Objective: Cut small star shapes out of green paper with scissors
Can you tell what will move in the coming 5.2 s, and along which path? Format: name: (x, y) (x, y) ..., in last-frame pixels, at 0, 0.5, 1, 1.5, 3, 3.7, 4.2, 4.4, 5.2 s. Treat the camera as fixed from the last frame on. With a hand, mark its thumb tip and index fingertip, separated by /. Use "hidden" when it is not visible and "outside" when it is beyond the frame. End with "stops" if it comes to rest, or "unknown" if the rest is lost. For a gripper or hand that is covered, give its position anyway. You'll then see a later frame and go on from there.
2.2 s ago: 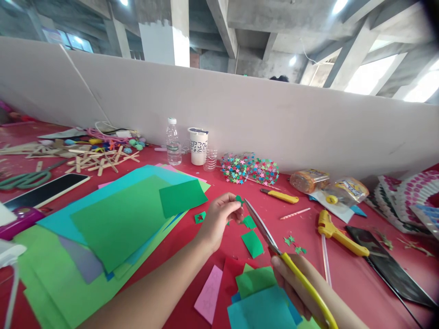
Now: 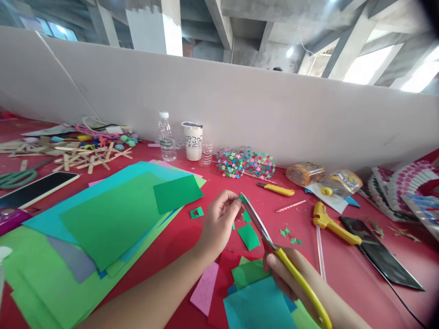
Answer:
yellow-handled scissors: (277, 250) (277, 250) (276, 249) (276, 248) (278, 247) (279, 249) (277, 250) (277, 249) (277, 238)
small green paper star: (242, 198) (242, 198) (242, 198) (242, 197) (244, 197) (243, 197) (243, 197) (240, 198) (222, 211)
left hand: (242, 199)/(240, 207) (242, 200)/(240, 207) (243, 200)/(240, 207) (242, 200)/(240, 207) (242, 202)/(242, 209) (243, 202)/(242, 210) (243, 202)/(241, 211) (243, 202)/(241, 210) (219, 208)/(217, 215)
right hand: (265, 252)/(271, 276) (263, 250)/(266, 274) (263, 248)/(268, 273) (262, 247)/(271, 275) (267, 246)/(272, 273) (265, 247)/(271, 278) (263, 248)/(270, 280) (261, 249)/(270, 278) (261, 239)/(280, 258)

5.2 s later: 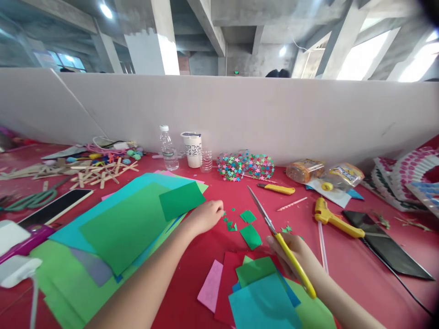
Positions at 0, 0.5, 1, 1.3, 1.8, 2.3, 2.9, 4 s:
small green paper rectangle: (251, 237) (251, 237) (251, 237) (251, 237) (252, 234) (261, 244) (234, 201) (235, 204)
left hand: (221, 210)/(220, 217) (232, 216)/(231, 215) (227, 226)/(228, 230) (206, 219)/(207, 221) (252, 245)/(250, 229) (262, 237)/(265, 226) (240, 201)/(236, 206) (240, 202)/(241, 207)
right hand: (261, 238)/(280, 255) (262, 238)/(281, 253) (261, 240)/(279, 255) (261, 241)/(279, 254) (262, 240)/(280, 253) (268, 237)/(283, 250) (260, 244)/(276, 258) (260, 248)/(275, 267)

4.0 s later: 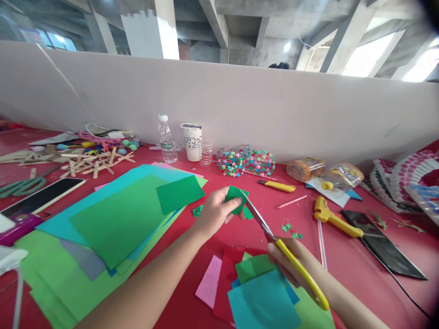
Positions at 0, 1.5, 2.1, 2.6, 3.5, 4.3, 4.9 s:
right hand: (261, 246)/(276, 264) (259, 245)/(279, 262) (269, 244)/(277, 267) (263, 247)/(279, 268) (273, 243)/(274, 268) (266, 241)/(271, 270) (264, 241)/(273, 269)

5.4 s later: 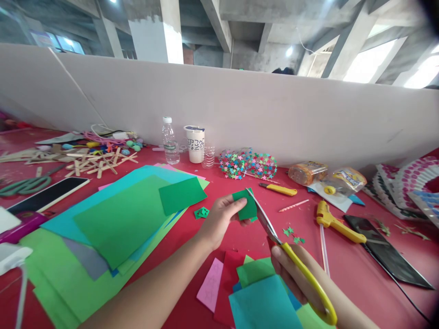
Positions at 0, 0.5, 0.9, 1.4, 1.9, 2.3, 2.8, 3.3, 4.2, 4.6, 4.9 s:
small green paper rectangle: (245, 205) (237, 197) (234, 191) (232, 190) (233, 191) (234, 188) (234, 188) (236, 192) stops
left hand: (247, 199)/(249, 207) (239, 195)/(242, 199) (239, 196)/(239, 199) (241, 196)/(243, 203) (239, 196)/(241, 205) (240, 196)/(242, 204) (239, 197)/(236, 202) (241, 200)/(238, 205) stops

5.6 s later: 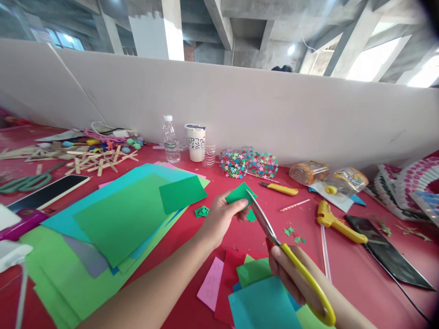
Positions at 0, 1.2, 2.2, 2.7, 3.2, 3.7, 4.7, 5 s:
left hand: (248, 200)/(247, 204) (243, 196)/(242, 198) (242, 196)/(239, 202) (244, 197)/(243, 204) (241, 194)/(239, 203) (240, 194)/(237, 203) (240, 194)/(238, 204) (238, 192)/(236, 198)

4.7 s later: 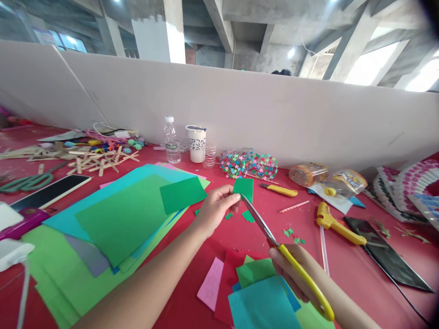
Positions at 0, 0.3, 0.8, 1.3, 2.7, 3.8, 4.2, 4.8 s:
left hand: (241, 195)/(238, 204) (239, 193)/(237, 199) (247, 197)/(245, 204) (248, 200)/(250, 202) (248, 200)/(249, 204) (241, 195)/(240, 196) (242, 193)/(241, 202) (240, 195)/(240, 203)

